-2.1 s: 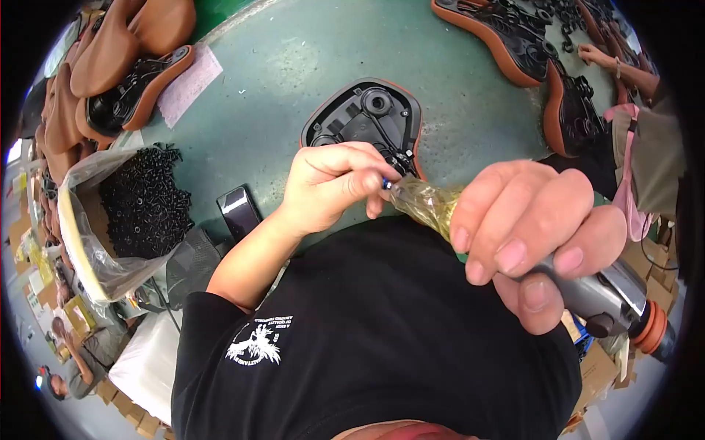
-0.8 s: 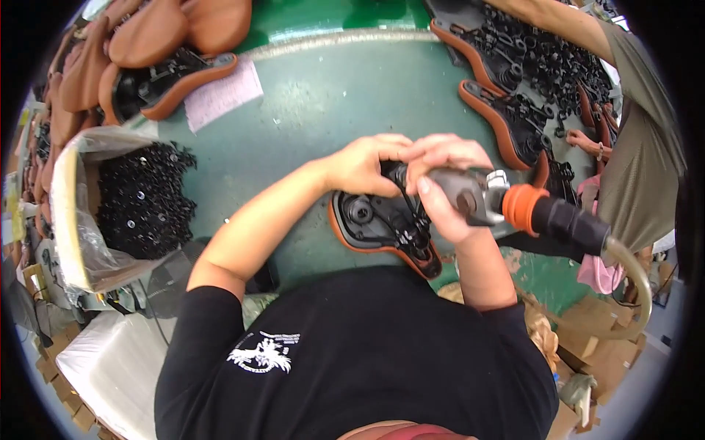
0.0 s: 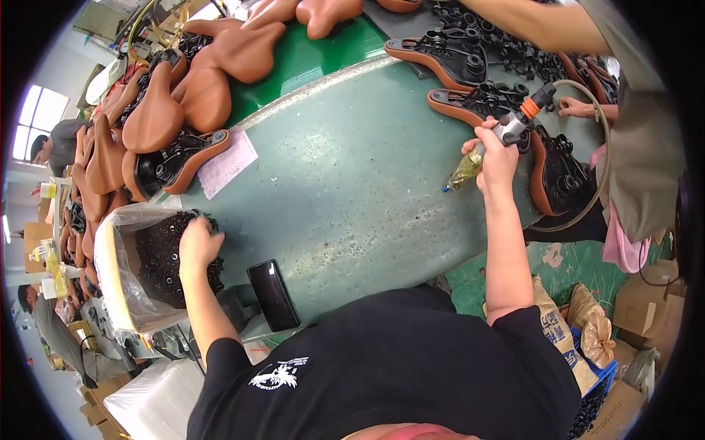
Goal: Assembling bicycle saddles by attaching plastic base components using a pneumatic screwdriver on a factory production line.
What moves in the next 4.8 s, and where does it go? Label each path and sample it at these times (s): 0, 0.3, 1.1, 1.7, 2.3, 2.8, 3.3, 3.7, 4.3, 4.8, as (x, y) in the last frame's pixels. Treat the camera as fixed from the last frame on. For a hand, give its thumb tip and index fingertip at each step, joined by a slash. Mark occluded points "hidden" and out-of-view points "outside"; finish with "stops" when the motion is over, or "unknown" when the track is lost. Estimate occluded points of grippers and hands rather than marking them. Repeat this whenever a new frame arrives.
pneumatic screwdriver: (501, 137) (468, 143) (466, 247) (455, 310) (508, 317) (517, 289) (504, 290) (469, 301) (354, 279) (310, 249)
brown bicycle saddle with black base: (483, 107) (454, 131) (359, 226) (359, 226) (359, 226) (371, 234) (367, 233) (367, 234) (367, 231) (373, 234)
small black screw: hidden hidden hidden (361, 275) (393, 267) (425, 230) (410, 235) (370, 248) (284, 263) hidden
left hand: (216, 238)/(206, 231) (212, 248)/(206, 244) (206, 226)/(203, 227) (358, 280)/(378, 264) (387, 264)/(418, 256) (384, 213)/(371, 186) (353, 230)/(332, 197) (342, 229)/(325, 213) (343, 231)/(322, 206) (347, 230)/(321, 202)
right hand: (478, 128)/(485, 126) (445, 147)/(451, 141) (424, 240)/(433, 222) (470, 340)/(481, 310) (498, 356)/(529, 338) (528, 301)/(551, 270) (515, 302)/(533, 272) (484, 312)/(492, 288) (361, 265)/(323, 240) (302, 237)/(285, 210)

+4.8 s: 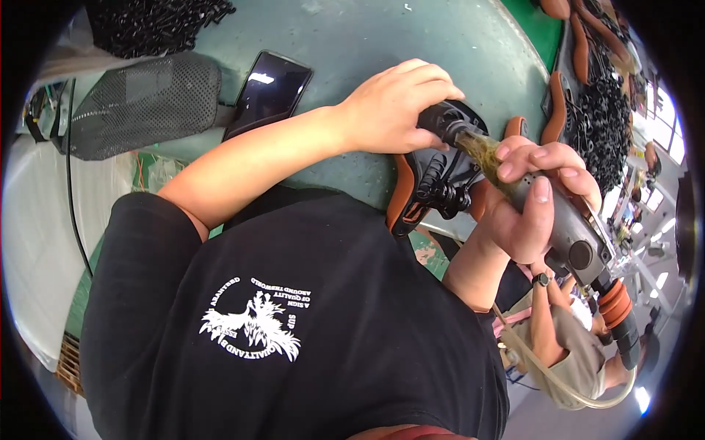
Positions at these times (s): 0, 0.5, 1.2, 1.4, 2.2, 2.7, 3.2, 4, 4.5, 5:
pneumatic screwdriver: (551, 214) (545, 188) (557, 298) (557, 314) (556, 326) (568, 281) (553, 223) (548, 260) (507, 164) (504, 164)
brown bicycle saddle with black base: (438, 159) (436, 159) (424, 158) (424, 158) (424, 158) (414, 167) (410, 173) hidden hidden hidden
small black screw: hidden hidden hidden hidden (555, 254) (550, 199) hidden hidden hidden hidden
left hand: (434, 136)/(460, 99) (435, 135)/(445, 106) outside outside (457, 217)/(491, 191) (449, 157)/(470, 149) (450, 160)/(468, 143) unknown
right hand: (541, 184)/(581, 173) (498, 135)/(528, 137) (548, 297)/(573, 293) (547, 320)/(575, 313) (541, 333)/(570, 330) (553, 244)/(581, 241) (518, 173)/(542, 178) (538, 235)/(555, 229) (501, 142)/(507, 144) (505, 145)/(510, 144)

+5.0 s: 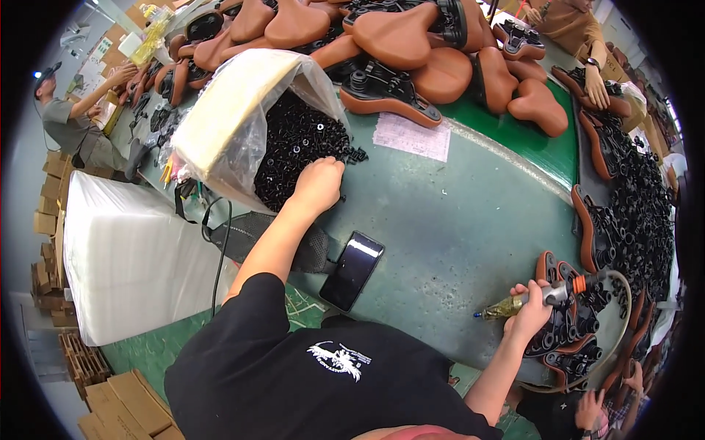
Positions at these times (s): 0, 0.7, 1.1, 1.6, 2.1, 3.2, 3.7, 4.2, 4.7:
pneumatic screwdriver: (534, 299) (535, 366) (540, 381) (555, 388) (563, 389) (540, 337) (527, 332) (535, 339) (565, 358)
brown bicycle saddle with black base: (554, 313) (554, 313) (554, 313) (554, 313) (497, 304) (493, 311) (491, 314) (492, 316) (493, 307)
small black screw: hidden hidden (384, 192) (476, 322) (547, 323) hidden hidden hidden (531, 302)
left hand: (333, 181)/(334, 175) (350, 179)/(342, 176) (384, 186)/(384, 188) (475, 320)/(485, 320) (493, 290)/(514, 263) (485, 293)/(493, 270) (487, 297)/(497, 274) (495, 309)/(498, 272) (490, 295)/(495, 274)
right hand: (533, 282)/(537, 280) (508, 351)/(524, 341) (527, 371)/(547, 355) (547, 411)/(573, 381) (551, 402)/(578, 387) (530, 327)/(557, 316) (522, 327)/(549, 313) (529, 323)/(560, 310) (552, 356)/(586, 338)

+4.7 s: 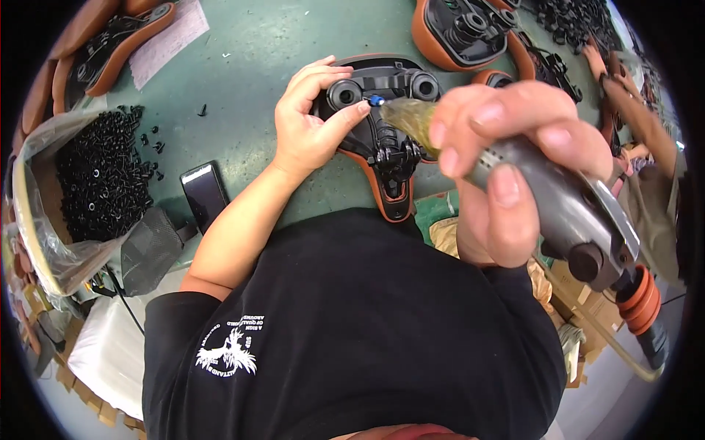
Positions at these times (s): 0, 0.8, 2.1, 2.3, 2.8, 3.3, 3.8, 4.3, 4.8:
pneumatic screwdriver: (540, 187) (410, 125) (574, 292) (575, 268) (539, 206) (568, 238) (570, 212) (513, 170) (528, 157)
brown bicycle saddle with black base: (380, 121) (375, 143) (401, 141) (371, 133) (373, 141) (377, 138) (384, 138) (373, 146) (368, 147)
small black screw: hidden hidden (506, 168) (510, 157) (442, 101) (467, 101) (483, 113) hidden hidden
left hand: (363, 110)/(349, 82) (357, 113)/(343, 80) (393, 131)/(419, 74) (372, 112)/(402, 71) (379, 110)/(392, 87) (379, 122)/(400, 80) (399, 113)/(392, 92) (403, 114)/(394, 86) (402, 122)/(406, 89)
right hand: (507, 179)/(578, 129) (323, 123)/(312, 90) (543, 299)/(598, 300) (555, 251)/(619, 248) (485, 165)/(529, 141) (556, 241)/(617, 226) (545, 201)/(602, 179) (440, 129)/(468, 102) (461, 128)/(493, 94)

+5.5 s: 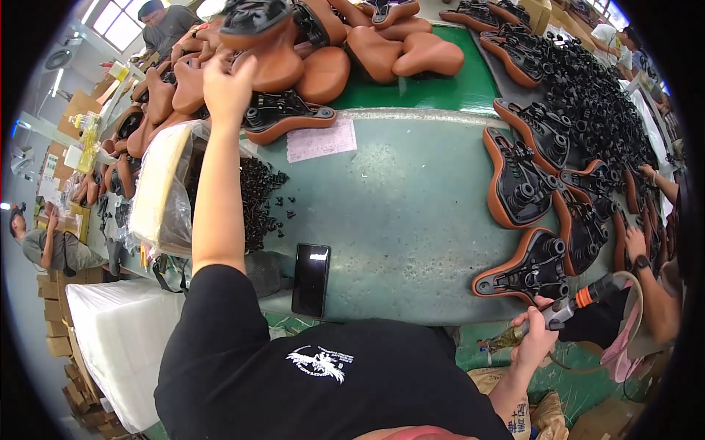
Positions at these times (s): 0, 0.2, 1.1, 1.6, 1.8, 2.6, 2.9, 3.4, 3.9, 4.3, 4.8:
pneumatic screwdriver: (545, 319) (539, 312) (535, 317) (508, 326) (516, 334) (506, 307) (477, 287) (443, 267) (419, 238) (480, 300) (522, 339)
brown bicycle saddle with black base: (256, 22) (215, 38) hidden hidden hidden hidden hidden hidden hidden hidden hidden
brown bicycle saddle with black base: (529, 267) (529, 267) (529, 267) (529, 267) (529, 267) (422, 253) (419, 254) (423, 257) (427, 271) (422, 260) (422, 260)
small black screw: hidden hidden (387, 263) (412, 289) (432, 277) (426, 264) (392, 250) hidden hidden hidden hidden
left hand: (251, 57)/(238, 51) (287, 188)/(279, 180) (378, 262)/(389, 256) (407, 288)/(420, 288) (409, 279)/(409, 254) (400, 243)/(392, 219) (407, 255)/(387, 214) (409, 243)/(397, 226) (418, 241)/(397, 227) (285, 220)/(282, 209) (409, 277)/(422, 267)
right hand: (534, 309)/(539, 300) (525, 302)/(532, 294) (505, 322)/(519, 295) (486, 341)/(512, 315) (500, 356)/(525, 333) (496, 306)/(515, 279) (460, 278)/(471, 250) (414, 256)/(424, 233) (381, 237)/(383, 218) (470, 303)/(490, 280) (523, 366)/(548, 340)

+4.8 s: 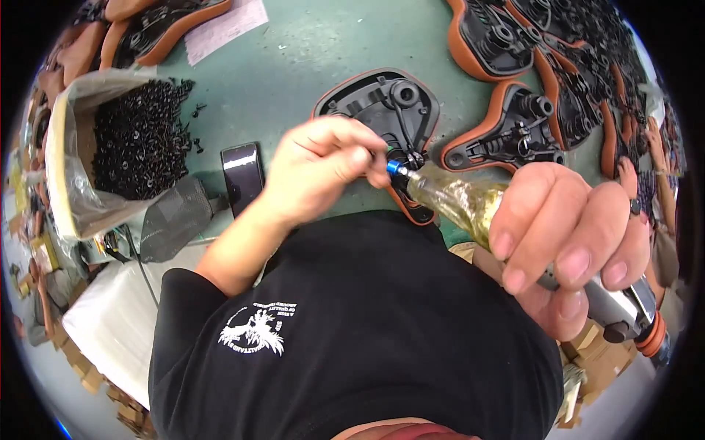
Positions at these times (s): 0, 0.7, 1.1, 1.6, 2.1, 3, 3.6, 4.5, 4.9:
pneumatic screwdriver: (562, 269) (569, 245) (523, 150) (460, 103) (567, 198) (423, 179) (574, 267) (579, 291) (588, 260)
brown bicycle saddle with black base: (380, 123) (380, 123) (376, 137) (381, 158) hidden hidden hidden hidden hidden
brown bicycle saddle with black base: (512, 132) (512, 132) (512, 132) (512, 132) (512, 132) (426, 125) (376, 121) stops
small black screw: (377, 161) (461, 126) hidden hidden hidden hidden hidden hidden hidden
left hand: (358, 158)/(375, 140) (374, 118)/(402, 61) (389, 109)/(411, 85) (389, 122)/(401, 101) unknown
right hand: (560, 311)/(610, 287) (539, 236)/(602, 211) (450, 112)/(476, 84) (397, 93)/(406, 74) (533, 174)/(551, 152) (404, 203)/(395, 183) (557, 246)/(585, 216) (505, 272)/(556, 271) (528, 248)/(573, 215)

